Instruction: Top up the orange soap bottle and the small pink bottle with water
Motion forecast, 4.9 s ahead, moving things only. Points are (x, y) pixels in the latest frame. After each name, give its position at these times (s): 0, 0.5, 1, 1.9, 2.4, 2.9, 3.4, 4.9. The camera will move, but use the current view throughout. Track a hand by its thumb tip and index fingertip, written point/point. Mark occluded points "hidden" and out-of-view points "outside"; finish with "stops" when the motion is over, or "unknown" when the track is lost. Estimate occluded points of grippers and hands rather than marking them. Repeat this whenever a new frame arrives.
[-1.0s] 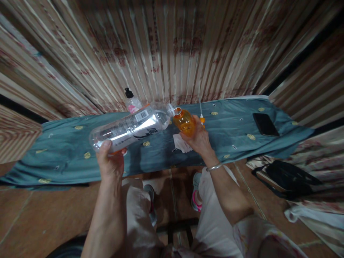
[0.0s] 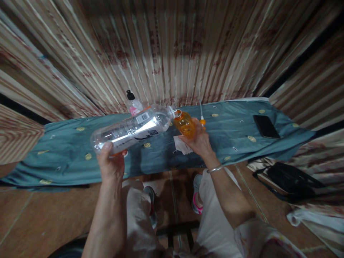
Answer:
left hand: (113, 142)/(111, 140) (112, 141)/(107, 139) (110, 142)/(103, 136) (109, 142)/(103, 132) (109, 143)/(103, 135) (109, 143)/(103, 134) (109, 143)/(101, 133) (109, 142)/(99, 130)

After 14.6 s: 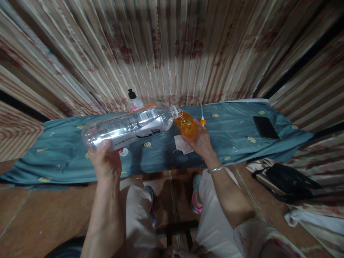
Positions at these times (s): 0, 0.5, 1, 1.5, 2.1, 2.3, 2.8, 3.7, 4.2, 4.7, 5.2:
large clear plastic water bottle: (129, 126) (129, 126) (129, 126) (129, 126) (129, 126) (129, 126) (129, 126) (130, 126) (131, 126) (141, 127) (150, 126)
left hand: (112, 141)/(99, 123) (112, 140)/(97, 121) (112, 140)/(98, 122) (113, 140)/(97, 121) (113, 139)/(99, 122) (113, 139)/(99, 122) (113, 139)/(97, 121) (113, 138)/(99, 122) (113, 138)/(103, 126) (120, 137)/(119, 136) (126, 136)/(131, 133)

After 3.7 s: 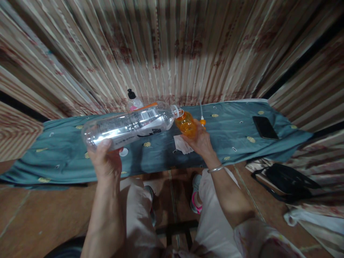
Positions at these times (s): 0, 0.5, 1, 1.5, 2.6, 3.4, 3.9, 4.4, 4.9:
large clear plastic water bottle: (130, 125) (132, 125) (141, 127) (150, 126) (146, 128) (152, 132) (142, 133) (134, 132) (134, 134)
orange soap bottle: (186, 125) (186, 124) (189, 124) (190, 123) (199, 124) stops
left hand: (113, 138)/(99, 122) (113, 138)/(103, 126) (120, 137)/(119, 135) (126, 135)/(131, 133) (130, 139)/(148, 135) (136, 145)/(149, 142) (130, 143)/(131, 139) (132, 146)/(132, 142) (161, 163)/(158, 158)
right hand: (181, 135)/(191, 120) (181, 136)/(191, 120) (182, 134)/(193, 119) (183, 133)/(194, 118) (189, 130)/(211, 114) (141, 154)/(150, 137) (135, 149)/(145, 138) (134, 148)/(142, 130) (203, 147)/(198, 145)

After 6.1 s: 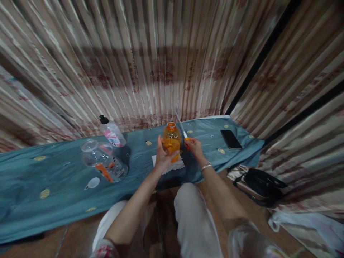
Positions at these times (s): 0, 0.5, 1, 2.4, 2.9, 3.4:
orange pump head with tube: (187, 139) (186, 167) (204, 158) (175, 122) (174, 124) (172, 125)
left hand: (180, 150)/(161, 134) (173, 146)/(174, 141) (177, 150)/(179, 150) (182, 149)/(169, 132) stops
right hand: (182, 138)/(184, 142) (189, 168)/(184, 161) (197, 157)/(196, 147) (166, 133)/(175, 131) (166, 136)/(175, 135) (166, 135)/(172, 127)

